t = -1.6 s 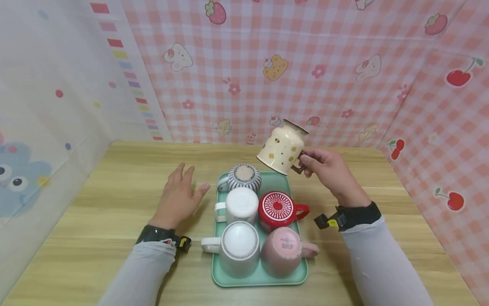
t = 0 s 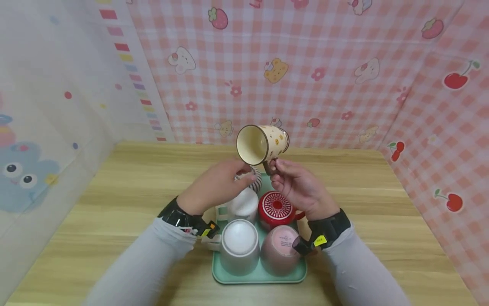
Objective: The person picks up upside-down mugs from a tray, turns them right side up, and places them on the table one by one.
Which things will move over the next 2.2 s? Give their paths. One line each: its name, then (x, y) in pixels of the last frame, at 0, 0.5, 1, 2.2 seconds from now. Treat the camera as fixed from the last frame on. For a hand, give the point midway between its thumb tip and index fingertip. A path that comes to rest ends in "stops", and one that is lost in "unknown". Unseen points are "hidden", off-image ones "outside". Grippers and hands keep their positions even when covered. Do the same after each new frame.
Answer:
cream patterned mug with brown handle: (263, 144) (270, 140) (270, 140) (252, 134)
left hand: (254, 174) (265, 163) (266, 162) (248, 152)
right hand: (271, 163) (270, 163) (269, 163) (270, 173)

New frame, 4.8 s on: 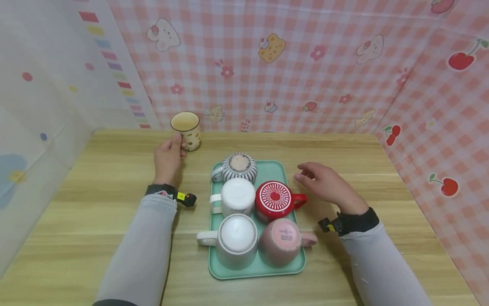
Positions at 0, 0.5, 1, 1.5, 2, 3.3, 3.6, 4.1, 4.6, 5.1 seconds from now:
gray and white striped mug: (240, 167) (240, 167) (240, 167) (240, 167) (240, 167) (236, 166) (235, 166) (236, 152) (240, 143) (239, 139)
left hand: (185, 139) (175, 135) (201, 149) (219, 167) (221, 176) (219, 169) (218, 166) (214, 157) (216, 155) (220, 156)

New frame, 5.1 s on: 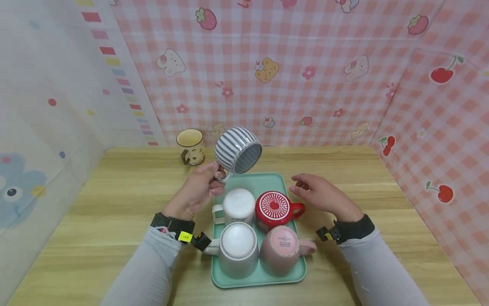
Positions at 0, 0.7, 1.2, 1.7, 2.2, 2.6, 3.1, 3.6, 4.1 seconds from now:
gray and white striped mug: (238, 150) (248, 153) (253, 150) (249, 146) (244, 147) (240, 149) (236, 150) (229, 133) (224, 132)
left hand: (221, 167) (230, 169) (235, 168) (241, 172) (245, 177) (245, 178) (244, 180) (223, 173) (207, 185)
right hand: (287, 184) (277, 188) (258, 184) (250, 181) (251, 174) (248, 173) (246, 171) (237, 151) (229, 141)

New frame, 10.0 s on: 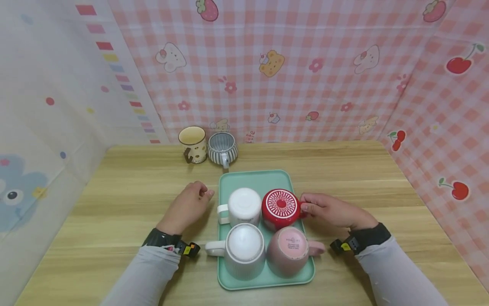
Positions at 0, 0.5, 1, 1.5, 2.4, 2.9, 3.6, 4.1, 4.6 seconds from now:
red mug with white interior: (280, 209) (281, 205) (284, 199) (288, 187) (282, 160) (276, 162) (270, 159) (270, 153) (273, 146)
left hand: (211, 190) (211, 190) (211, 190) (211, 190) (211, 190) (210, 190) (244, 192) (274, 190) (268, 175)
right hand: (295, 208) (296, 204) (301, 196) (309, 186) (303, 162) (296, 163) (292, 163) (291, 162) (283, 169)

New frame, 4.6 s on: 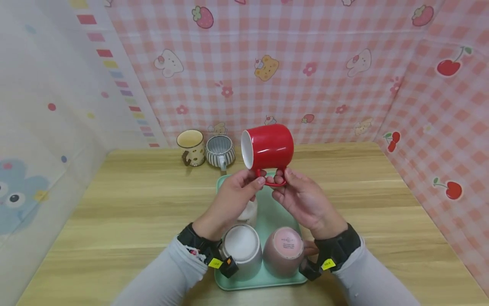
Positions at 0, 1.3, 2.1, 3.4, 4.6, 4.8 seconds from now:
red mug with white interior: (267, 147) (269, 152) (252, 136) (250, 145) (252, 149) (252, 150)
left hand: (263, 176) (260, 174) (252, 148) (251, 149) (250, 157) (250, 154)
right hand: (277, 169) (262, 191) (282, 188) (289, 187) stops

